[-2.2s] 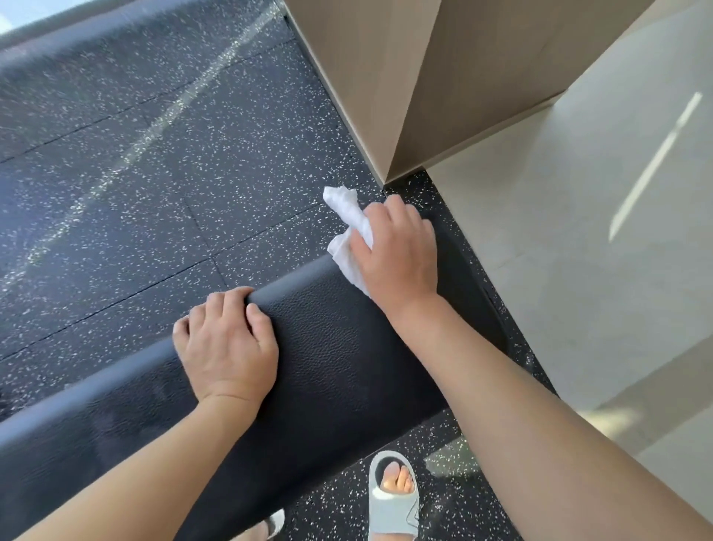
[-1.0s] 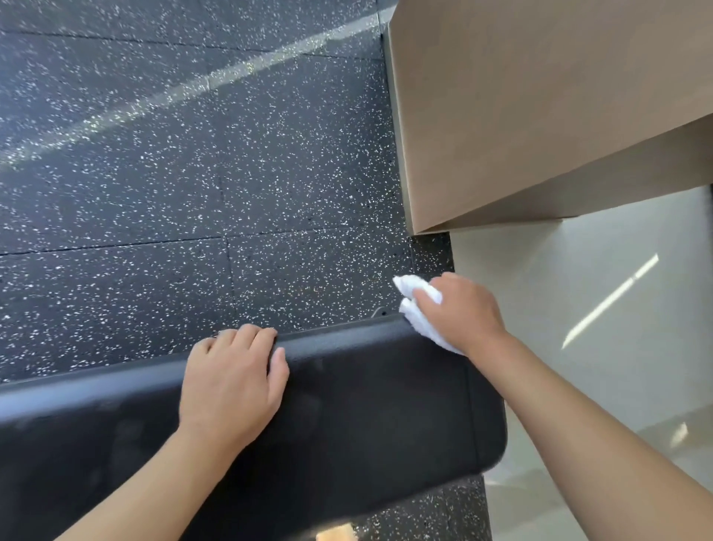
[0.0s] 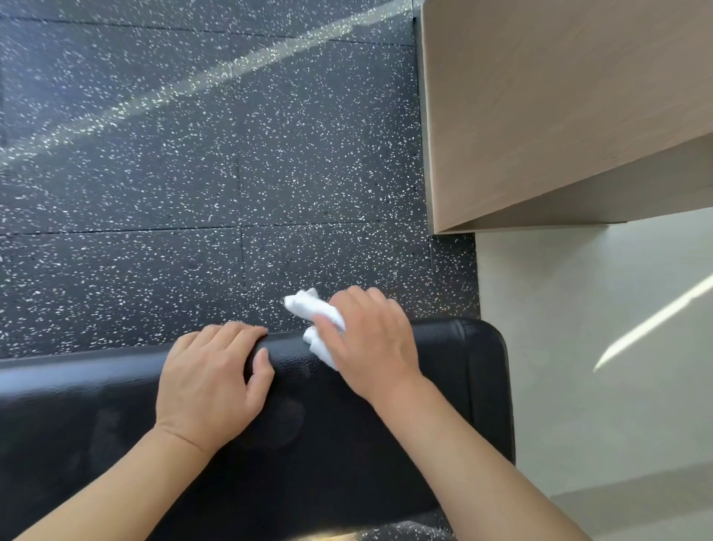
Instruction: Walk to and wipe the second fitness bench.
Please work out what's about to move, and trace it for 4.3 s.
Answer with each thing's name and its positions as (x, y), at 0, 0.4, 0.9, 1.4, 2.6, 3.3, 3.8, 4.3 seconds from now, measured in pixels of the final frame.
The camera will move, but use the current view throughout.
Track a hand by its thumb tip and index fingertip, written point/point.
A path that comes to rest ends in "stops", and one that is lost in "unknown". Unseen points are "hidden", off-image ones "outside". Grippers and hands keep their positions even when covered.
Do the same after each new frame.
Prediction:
white towel: (319, 323) (367, 315) (38, 360) (104, 346) outside outside (224, 390) (356, 410)
left hand: (259, 348)/(256, 334) (218, 363)/(217, 344) outside/(10, 364) outside outside outside outside/(19, 467) (105, 531)/(137, 491)
right hand: (326, 311)/(345, 323) (373, 302)/(387, 325) (59, 342)/(82, 354) (119, 327)/(135, 345) outside outside (206, 405)/(237, 387) (358, 432)/(382, 411)

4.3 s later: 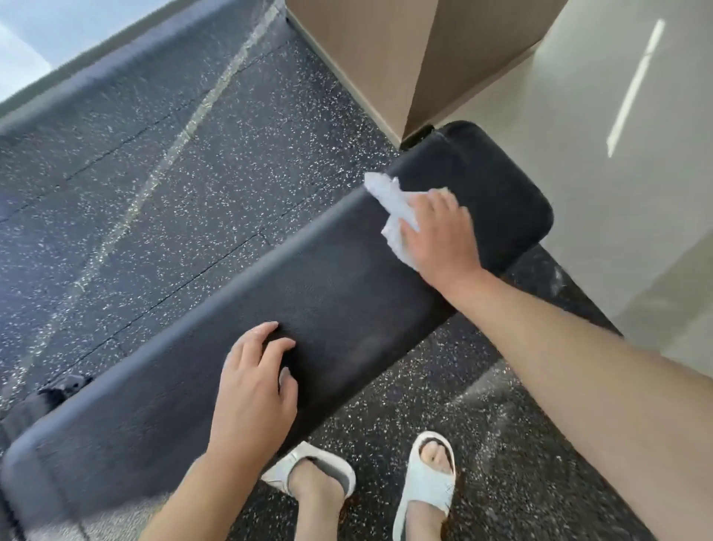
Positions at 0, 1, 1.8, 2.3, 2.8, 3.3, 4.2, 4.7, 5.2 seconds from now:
white towel: (397, 218) (546, 202) (558, 211) (543, 226) (490, 133) (543, 233) (502, 268) (447, 316) (522, 248)
left hand: (283, 372)/(288, 348) (474, 243)/(483, 211) (464, 246)/(473, 211) (465, 248)/(476, 213) (468, 247)/(474, 213) (466, 246)/(471, 212) (408, 277)/(433, 252) (407, 278)/(435, 251) (402, 278)/(434, 251)
right hand: (405, 223)/(417, 213) (557, 209)/(560, 213) (566, 216)/(557, 221) (549, 228)/(546, 235) (499, 137)/(491, 136) (552, 234)/(545, 242) (506, 266)/(503, 279) (449, 316)/(449, 325) (527, 245)/(524, 259)

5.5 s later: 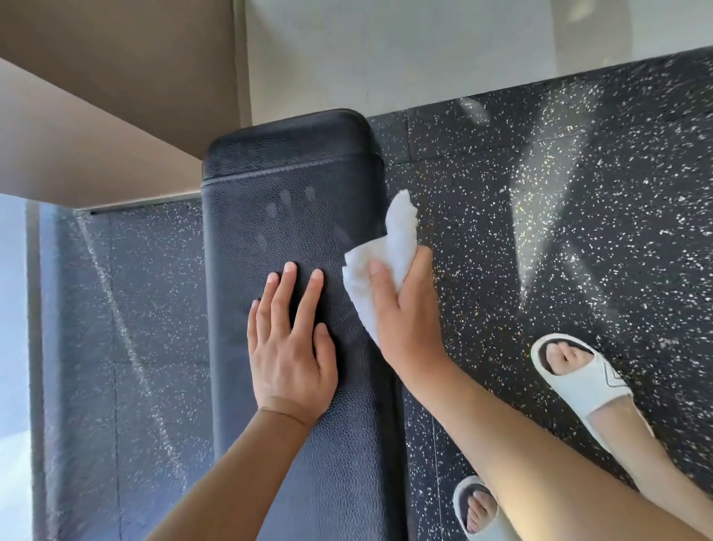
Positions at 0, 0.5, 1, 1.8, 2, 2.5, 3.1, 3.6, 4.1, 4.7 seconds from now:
white towel: (379, 262) (388, 373) (399, 494) outside outside outside outside (350, 509) (240, 539) (228, 492)
left hand: (316, 323)/(311, 272) (318, 348)/(316, 297) outside/(319, 493) outside/(317, 493) outside/(316, 495) outside/(316, 497) outside/(317, 502) outside/(315, 506) outside outside
right hand: (378, 261)/(393, 265) (386, 365)/(402, 371) (395, 500)/(408, 500) outside outside outside outside (360, 530)/(371, 504) outside/(256, 520) (234, 514)/(246, 470)

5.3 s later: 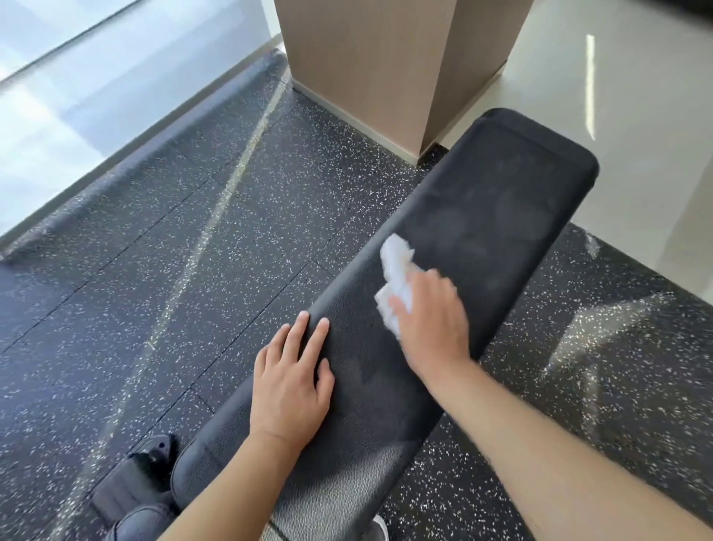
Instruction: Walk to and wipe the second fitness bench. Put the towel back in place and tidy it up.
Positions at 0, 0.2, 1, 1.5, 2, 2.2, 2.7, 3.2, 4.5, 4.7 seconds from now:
white towel: (397, 282) (380, 356) hidden hidden hidden hidden hidden hidden hidden hidden
right hand: (397, 300)/(413, 287) (384, 372)/(392, 350) unknown

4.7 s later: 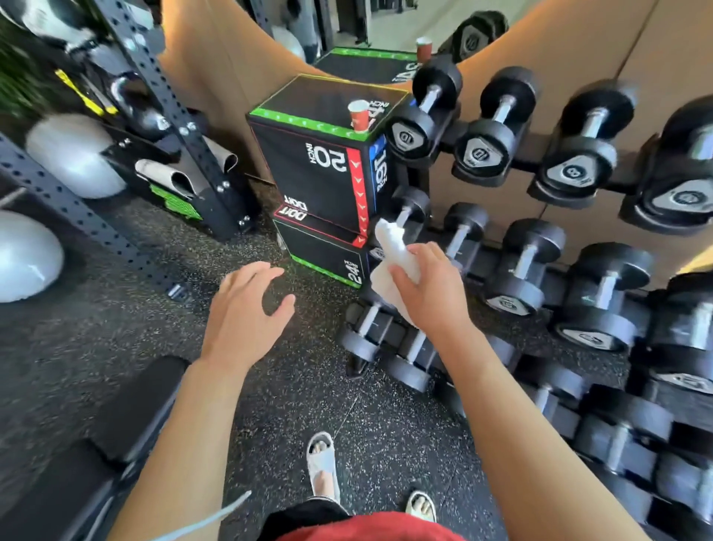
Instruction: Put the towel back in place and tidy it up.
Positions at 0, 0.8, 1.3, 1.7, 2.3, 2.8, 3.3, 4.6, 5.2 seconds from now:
white towel: (393, 265) (283, 177) (247, 142) (257, 110) (285, 95) (303, 98) (312, 110) (295, 104) (296, 106)
left hand: (289, 295)/(280, 270) (209, 192)/(208, 178) (195, 154)/(197, 142) (217, 115)/(220, 107) (239, 97)/(244, 93) (278, 96)/(284, 94) (304, 108)/(307, 107) (285, 100)/(291, 94) (285, 107)/(290, 101)
right hand: (394, 264)/(405, 255) (282, 174)/(293, 174) (245, 137)/(256, 135) (257, 108)/(264, 105) (285, 93)/(290, 95) (303, 92)/(311, 94) (318, 110)/(319, 108) (306, 104)/(308, 106) (307, 105)/(312, 106)

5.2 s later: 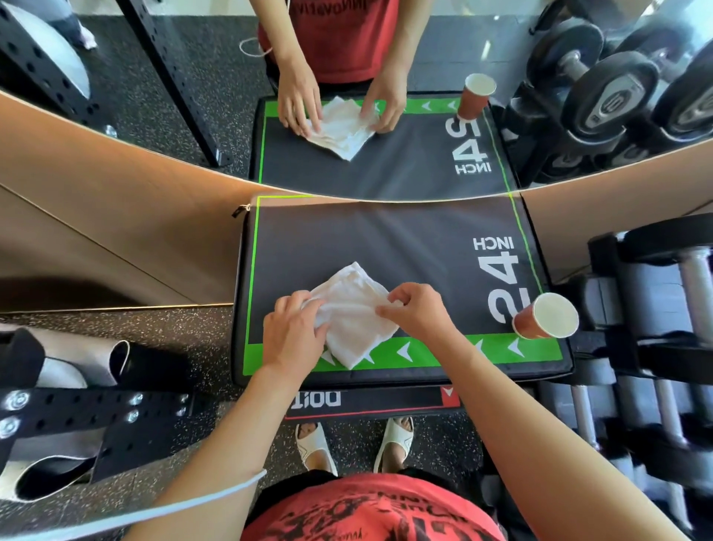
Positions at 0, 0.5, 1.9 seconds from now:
white towel: (352, 315) (362, 316) (332, 285)
left hand: (324, 324)/(320, 302) (358, 290)/(361, 284) (321, 309)/(328, 280)
right hand: (381, 309)/(390, 304) (400, 307)/(391, 302) (348, 304)/(342, 274)

